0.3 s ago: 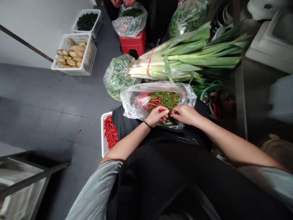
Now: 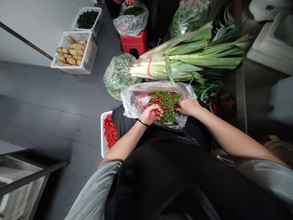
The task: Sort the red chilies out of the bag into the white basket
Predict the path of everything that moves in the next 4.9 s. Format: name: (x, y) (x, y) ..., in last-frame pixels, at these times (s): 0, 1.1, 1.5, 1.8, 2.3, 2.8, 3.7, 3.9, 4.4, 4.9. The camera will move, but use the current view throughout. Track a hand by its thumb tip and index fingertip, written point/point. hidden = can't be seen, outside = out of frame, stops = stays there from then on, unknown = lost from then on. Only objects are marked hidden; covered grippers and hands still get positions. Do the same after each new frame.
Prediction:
handful of red chilies: (156, 112) (156, 109) (154, 111) (156, 107) (155, 112) (154, 114) (142, 108) (140, 109) (158, 112) (150, 114)
left hand: (160, 106)/(160, 109) (165, 108)/(161, 110) (161, 105)/(159, 107) (166, 103)/(162, 104) (161, 107)/(161, 112) (162, 109)/(157, 113) (150, 103)/(149, 106) (142, 99)/(142, 104) (164, 113)/(161, 115) (154, 120)/(160, 119)
right hand: (177, 109)/(181, 107) (179, 101)/(179, 102) (174, 98)/(176, 97) (166, 105)/(167, 103) (167, 124)/(171, 127) (171, 108)/(171, 108) (167, 118)/(172, 118) (160, 108)/(161, 107) (165, 111)/(167, 113) (156, 101)/(159, 99)

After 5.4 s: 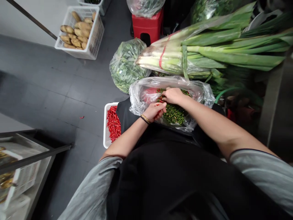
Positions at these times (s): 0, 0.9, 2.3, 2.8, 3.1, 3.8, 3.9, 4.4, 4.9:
handful of red chilies: (159, 110) (160, 110) (160, 111) (156, 110) (158, 109) (150, 104) (150, 104) (165, 108) (167, 111)
left hand: (168, 102)/(164, 111) (170, 110)/(165, 109) (171, 107)/(164, 111) (167, 105)/(162, 107) (168, 101)/(163, 105) (154, 97)/(151, 98) (155, 97)/(153, 99) (176, 107)/(170, 109) (178, 114)/(171, 113)
right hand: (163, 98)/(165, 96) (181, 105)/(183, 107) (168, 119)/(168, 120) (169, 104)/(169, 102) (169, 110)/(172, 112) (159, 95)/(161, 95) (164, 94)/(165, 95) (170, 102)/(172, 103) (170, 105)/(175, 109)

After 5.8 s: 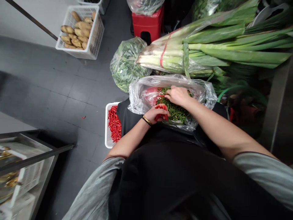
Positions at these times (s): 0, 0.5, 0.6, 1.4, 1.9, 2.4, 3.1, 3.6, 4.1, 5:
handful of red chilies: (161, 111) (162, 106) (162, 108) (166, 108) (161, 110) (162, 110) (131, 110) (114, 117) hidden hidden
left hand: (169, 113)/(167, 111) (172, 105)/(169, 103) (171, 106)/(169, 106) (174, 114)/(169, 111) (170, 114)/(167, 111) (171, 114)/(167, 113) (136, 110)/(135, 109) (117, 117)/(114, 116) (154, 114)/(156, 111) (143, 89)/(143, 88)
right hand: (166, 97)/(168, 94) (172, 106)/(172, 107) (172, 114)/(171, 115) (175, 103)/(175, 104) (177, 100)/(178, 101) (181, 100)/(183, 102) (173, 95)/(171, 94) (167, 96)/(169, 97) (187, 88)/(184, 88) (196, 90)/(196, 92)

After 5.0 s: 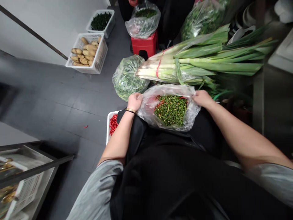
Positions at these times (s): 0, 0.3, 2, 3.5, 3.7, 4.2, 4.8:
clear plastic bag of chilies and green stems: (168, 108) (178, 100) (176, 100) (172, 100) (173, 97) (173, 99) (172, 101)
left hand: (143, 97)/(142, 96) (141, 100)/(141, 101) (147, 74)/(151, 81) (147, 74)/(155, 79) (147, 77)/(150, 83) (169, 127)/(167, 124) (171, 104)/(167, 102)
right hand: (190, 96)/(190, 98) (205, 86)/(206, 90) unknown

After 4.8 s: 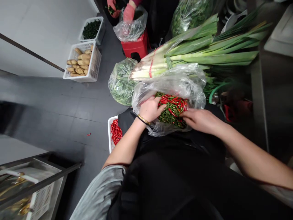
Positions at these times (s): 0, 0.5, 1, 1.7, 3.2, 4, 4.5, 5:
handful of red chilies: hidden (169, 119) (153, 104) (147, 104) (150, 120) (146, 115) (146, 116) (150, 115)
left hand: (165, 106)/(161, 104) (176, 119)/(173, 120) (153, 98)/(154, 100) (150, 97)/(150, 99) (157, 115)/(156, 117) (150, 107)/(150, 111) (150, 114)/(150, 112) (154, 110)/(154, 109)
right hand: (180, 120)/(178, 119) (172, 112)/(176, 115) (165, 103)/(163, 100) (158, 102)/(160, 100) (161, 111)/(163, 111) (164, 109)/(160, 105) (163, 105)/(167, 105) (165, 104)/(168, 104)

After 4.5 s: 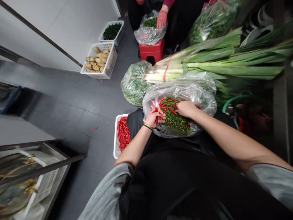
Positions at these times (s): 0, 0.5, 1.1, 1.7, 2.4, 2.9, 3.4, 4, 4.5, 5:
handful of red chilies: (157, 117) (162, 116) (155, 110) (170, 116) (157, 113) (158, 112) (167, 118) (162, 114) (168, 121) (169, 118)
left hand: (162, 115)/(162, 113) (168, 112)/(167, 111) (161, 104)/(160, 109) (177, 113)/(173, 117) (163, 110)/(161, 114) (167, 110)/(162, 114) (176, 121)/(171, 120) (170, 116)/(167, 113) (176, 126)/(172, 123) (172, 121)/(171, 120)
right hand: (175, 109)/(179, 109) (177, 108)/(180, 109) (174, 114)/(175, 117) (178, 121)/(181, 121) (163, 106)/(169, 106) (174, 109)/(175, 111) (167, 113)/(172, 116) (168, 107)/(170, 108) (167, 110)/(168, 112) (173, 119)/(177, 121)

